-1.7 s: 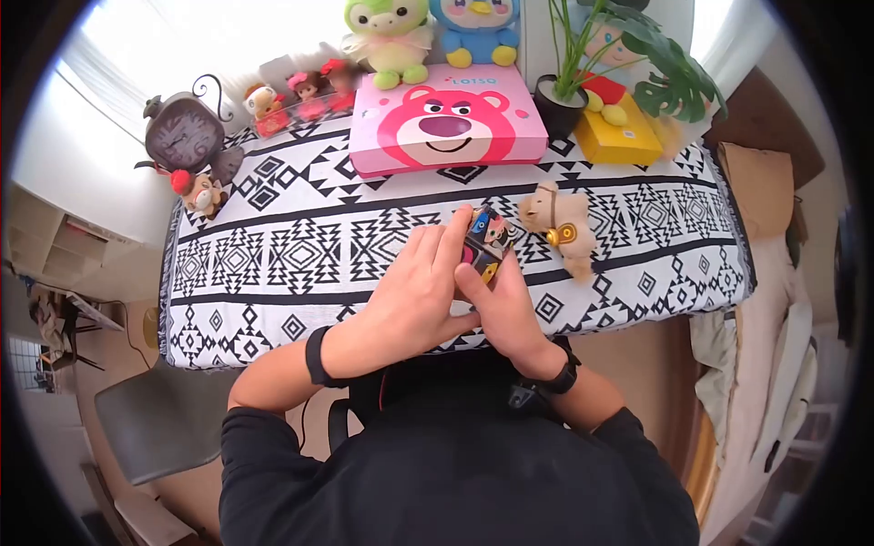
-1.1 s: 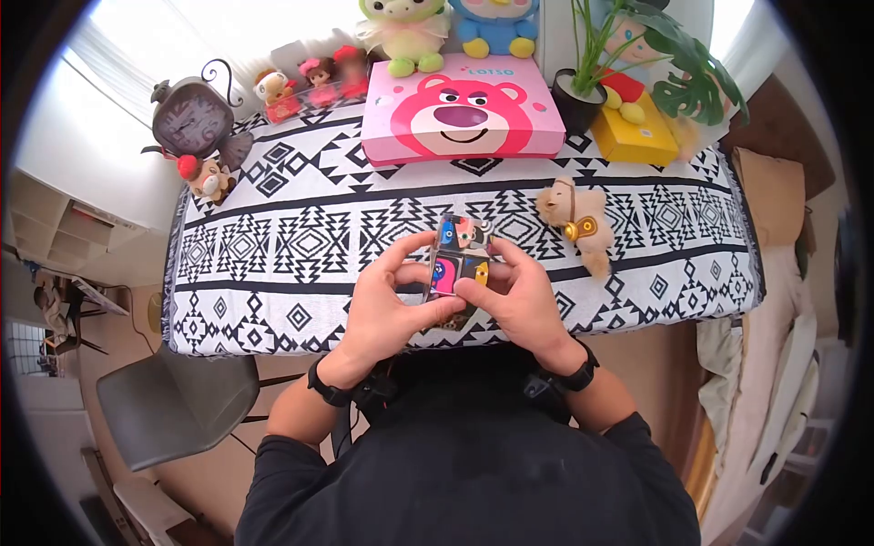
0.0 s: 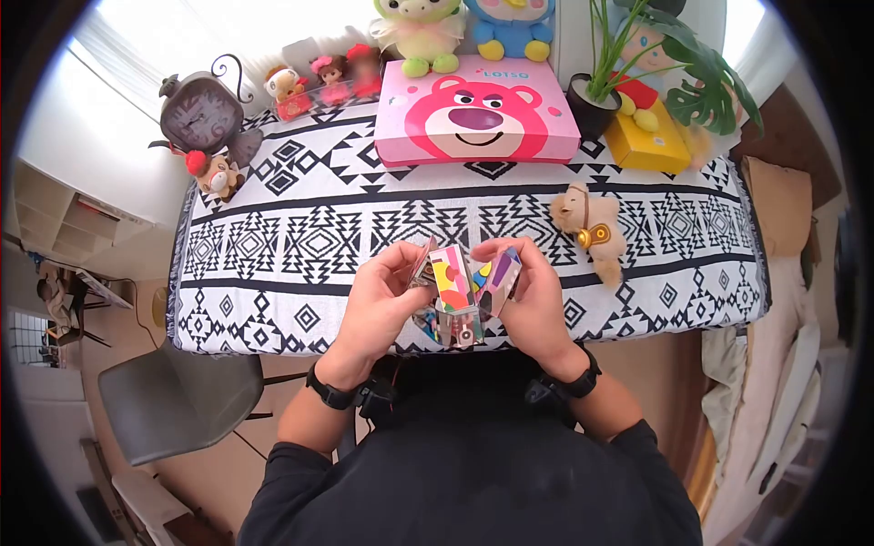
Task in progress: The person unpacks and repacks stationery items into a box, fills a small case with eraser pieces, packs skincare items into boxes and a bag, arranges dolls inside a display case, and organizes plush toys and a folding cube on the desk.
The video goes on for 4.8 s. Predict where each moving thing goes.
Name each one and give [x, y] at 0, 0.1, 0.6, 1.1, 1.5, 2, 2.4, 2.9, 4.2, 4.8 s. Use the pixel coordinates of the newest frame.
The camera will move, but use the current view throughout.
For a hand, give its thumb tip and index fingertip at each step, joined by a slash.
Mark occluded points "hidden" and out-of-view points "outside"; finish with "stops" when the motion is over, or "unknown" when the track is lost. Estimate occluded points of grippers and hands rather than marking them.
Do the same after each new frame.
colorful folding cube: [463, 289] [465, 291] [426, 256] [326, 190] [318, 187] [309, 190] [306, 198] [306, 197] [321, 216] [319, 210]
brown horse plush with red hat: [214, 173] [214, 173] [214, 173] [214, 173] [214, 173] [214, 173] [212, 174] [171, 161] [289, 176] [291, 166]
left hand: [436, 287]/[435, 255] [441, 304]/[442, 262] [388, 252]/[400, 238] [297, 184]/[303, 187] [292, 193]/[291, 182] [294, 191]/[292, 185] [220, 164]/[196, 172] [173, 152]/[169, 159] [284, 169]/[289, 167] [313, 177]/[281, 158]
right hand: [474, 289]/[485, 254] [480, 289]/[489, 256] [444, 251]/[435, 241] [332, 182]/[340, 190] [328, 178]/[344, 152] [318, 187]/[315, 175] [320, 198]/[304, 165] [320, 199]/[304, 164] [320, 205]/[308, 158] [325, 204]/[344, 193]

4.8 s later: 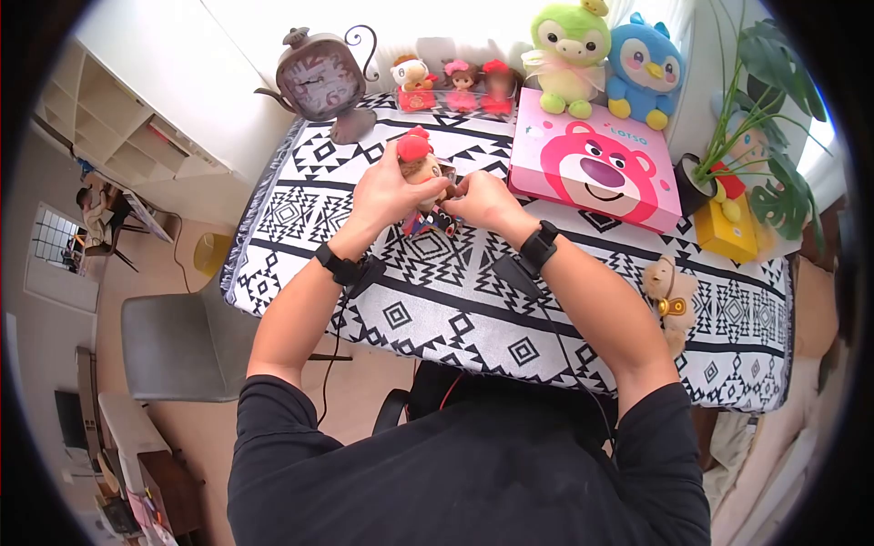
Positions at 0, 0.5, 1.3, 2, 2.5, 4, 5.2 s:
colorful folding cube: [432, 212] [433, 217] [402, 208] [420, 202] [416, 209] stops
beige camel plush with gold bell: [671, 298] [671, 298] [671, 298] [671, 297] [669, 297] [588, 333] [560, 255]
brown horse plush with red hat: [418, 161] [427, 166] [405, 174] [407, 172] [410, 161] [408, 175] [408, 175]
left hand: [446, 181]/[409, 150] [453, 193]/[417, 162] [366, 226]/[359, 195] [413, 220]/[390, 189] [419, 193]/[402, 150] [517, 357]/[564, 300] [532, 379]/[547, 356]
right hand: [443, 209]/[461, 203] [452, 201]/[461, 198] [440, 291]/[429, 254] [663, 339]/[696, 313] [660, 331]/[693, 303] [610, 364]/[630, 325] [754, 278]/[760, 276]

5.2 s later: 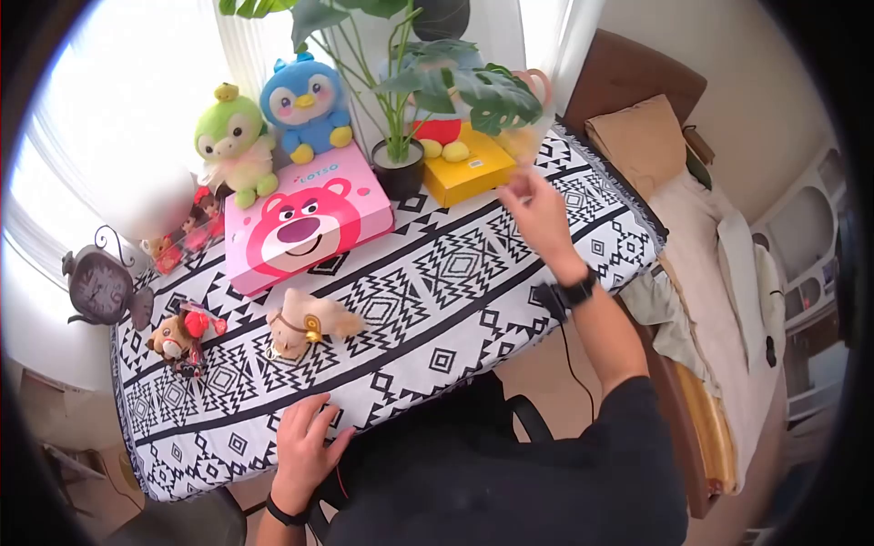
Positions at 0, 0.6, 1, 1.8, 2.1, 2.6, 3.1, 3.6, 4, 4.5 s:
beige camel plush with gold bell: [310, 322] [310, 322] [310, 322] [236, 342] [230, 351] stops
translucent gift bag with pink ring handles: [526, 126] [570, 137] [604, 221] [305, 383] [320, 376] [337, 370] [377, 313] [452, 254] stops
slim yellow carton: hidden hidden hidden [300, 375] [300, 375] [344, 356] [198, 316] [305, 374] [324, 398] [331, 404]
left hand: [348, 432]/[335, 410] [351, 426]/[334, 405] [318, 408]/[314, 382] [238, 359]/[217, 329] [235, 391]/[230, 382] [309, 383]/[311, 375] [208, 344]/[190, 315] [304, 390]/[301, 357] [321, 408]/[321, 377] [346, 416]/[336, 383]
right hand: [501, 192]/[511, 183] [579, 138]/[583, 148] [624, 238]/[625, 234] [359, 383]/[352, 347] [374, 409]/[352, 343] [376, 397]/[348, 341] [419, 363]/[421, 296] [462, 324]/[483, 273] [376, 414]/[366, 378] [358, 404]/[347, 379]

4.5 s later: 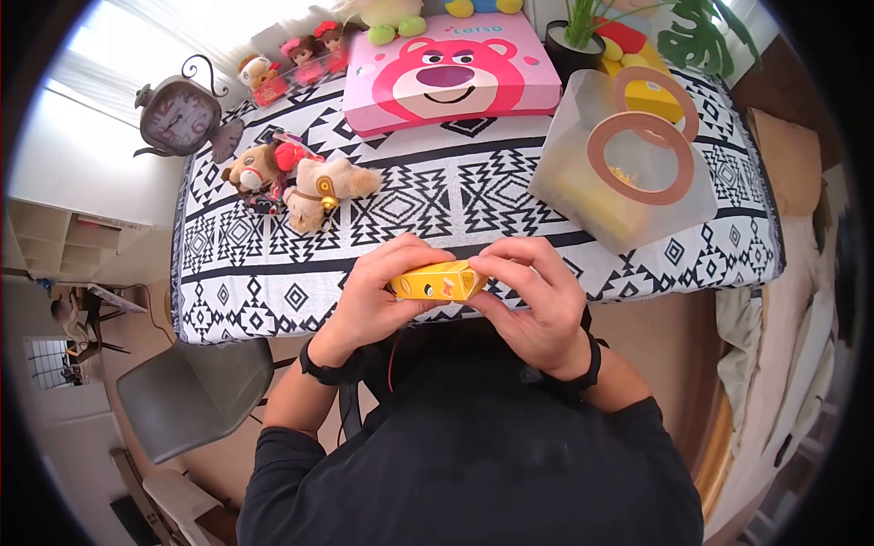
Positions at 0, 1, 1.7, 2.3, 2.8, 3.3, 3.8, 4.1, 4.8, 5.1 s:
translucent gift bag with pink ring handles: [620, 167] [620, 167] [620, 167] [620, 167] [620, 167] [620, 167] [620, 162] [576, 200] [564, 220] [565, 216]
slim yellow carton: [437, 283] [421, 267] [436, 238] [425, 215] [400, 150] [439, 154] stops
silver and blue cream tube: hidden hidden hidden [455, 229] [479, 189] [478, 169] stops
yellow patterned box with window flap: [432, 274] [432, 274] [432, 274] [432, 274] [432, 274] [432, 274] [432, 274] [432, 274] [581, 236] [588, 220]
left hand: [444, 302]/[449, 258] [436, 297]/[429, 246] [428, 263]/[428, 218] [408, 238]/[422, 194] [384, 182]/[387, 134] [421, 287]/[422, 259] [426, 243]/[427, 228] [432, 214]/[453, 188] [536, 206]/[550, 196] [571, 217]/[568, 187]
right hand: [470, 292]/[477, 258] [463, 309]/[471, 293] [452, 275]/[464, 231] [458, 246]/[463, 220] [494, 229]/[504, 206] [515, 287]/[522, 267] [606, 249]/[638, 209] [596, 247]/[637, 206] [585, 261]/[632, 218] [582, 260]/[635, 219]

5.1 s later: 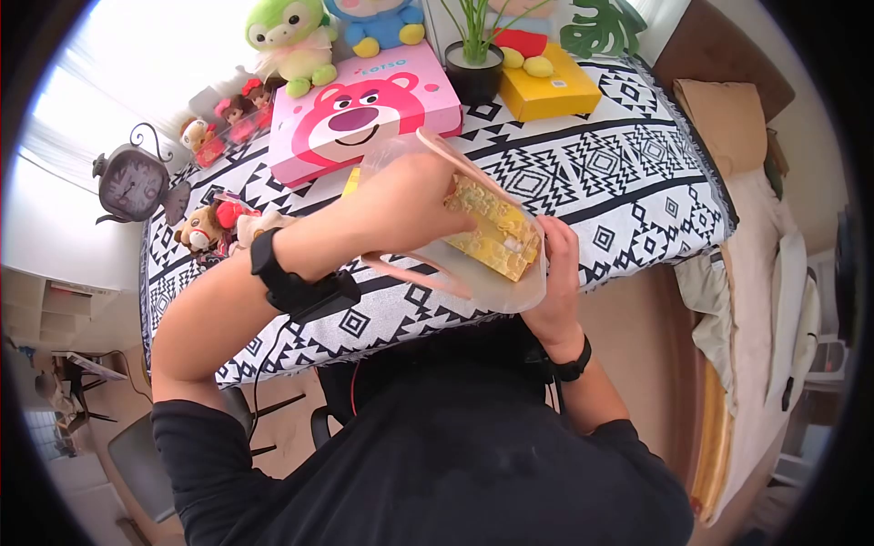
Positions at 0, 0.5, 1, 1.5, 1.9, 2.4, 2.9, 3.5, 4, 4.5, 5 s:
translucent gift bag with pink ring handles: [471, 229] [479, 222] [539, 181] [635, 123] [625, 156] stops
yellow patterned box with window flap: [489, 228] [486, 223] [323, 111] [295, 232] [318, 263] [361, 262] [357, 284] [362, 286] [372, 294] [368, 278] [359, 267]
left hand: [469, 229]/[465, 202] [461, 217]/[461, 177] [249, 158]/[221, 97] [257, 254]/[254, 228] [288, 283]/[288, 261] [332, 282]/[321, 248] [375, 332]/[334, 249] [364, 320]/[340, 245] [354, 332]/[363, 259] [346, 324]/[341, 263] [315, 305]/[288, 254]
right hand: [500, 267]/[540, 217] [495, 266]/[535, 215] [546, 253]/[590, 213] [657, 178]/[692, 153] [625, 232]/[637, 195] [394, 269]/[391, 234] [395, 261]/[398, 253] [390, 266]/[389, 258] [399, 302]/[383, 283] [401, 278]/[396, 267] [397, 275]/[403, 230]

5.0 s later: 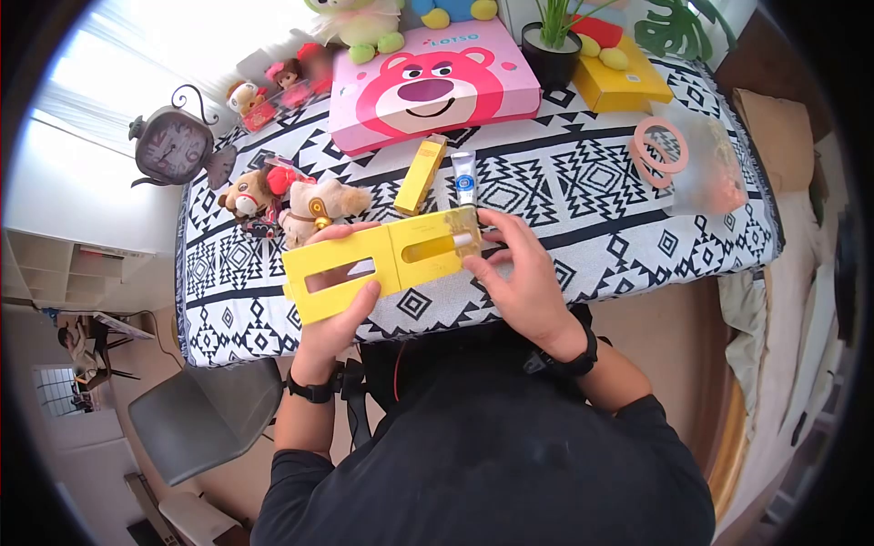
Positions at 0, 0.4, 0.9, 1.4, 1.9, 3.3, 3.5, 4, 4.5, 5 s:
yellow patterned box with window flap: [430, 247] [479, 228] [459, 212] [439, 218] [447, 238] [430, 259] [402, 253] [570, 125] [574, 157] [574, 157]
small yellow vial with white cap: [444, 246] hidden hidden hidden hidden [423, 241] [487, 211] [510, 210] [546, 198] [506, 182]
left hand: [378, 284]/[354, 228] [487, 325]/[519, 306] [450, 288]/[453, 253] [403, 289]/[394, 237] [417, 306]/[417, 259] [424, 302]/[397, 239] [407, 296]/[362, 234] [564, 177]/[542, 93] [498, 239]/[505, 186] [411, 322]/[402, 297]
right hand: [471, 259]/[480, 212] [525, 192]/[456, 197] [474, 212]/[461, 193] [432, 259]/[476, 193] [446, 270]/[478, 192] [466, 250]/[451, 242] [508, 231]/[493, 218] [514, 255]/[501, 234] [543, 241]/[536, 219] [543, 224]/[520, 184]

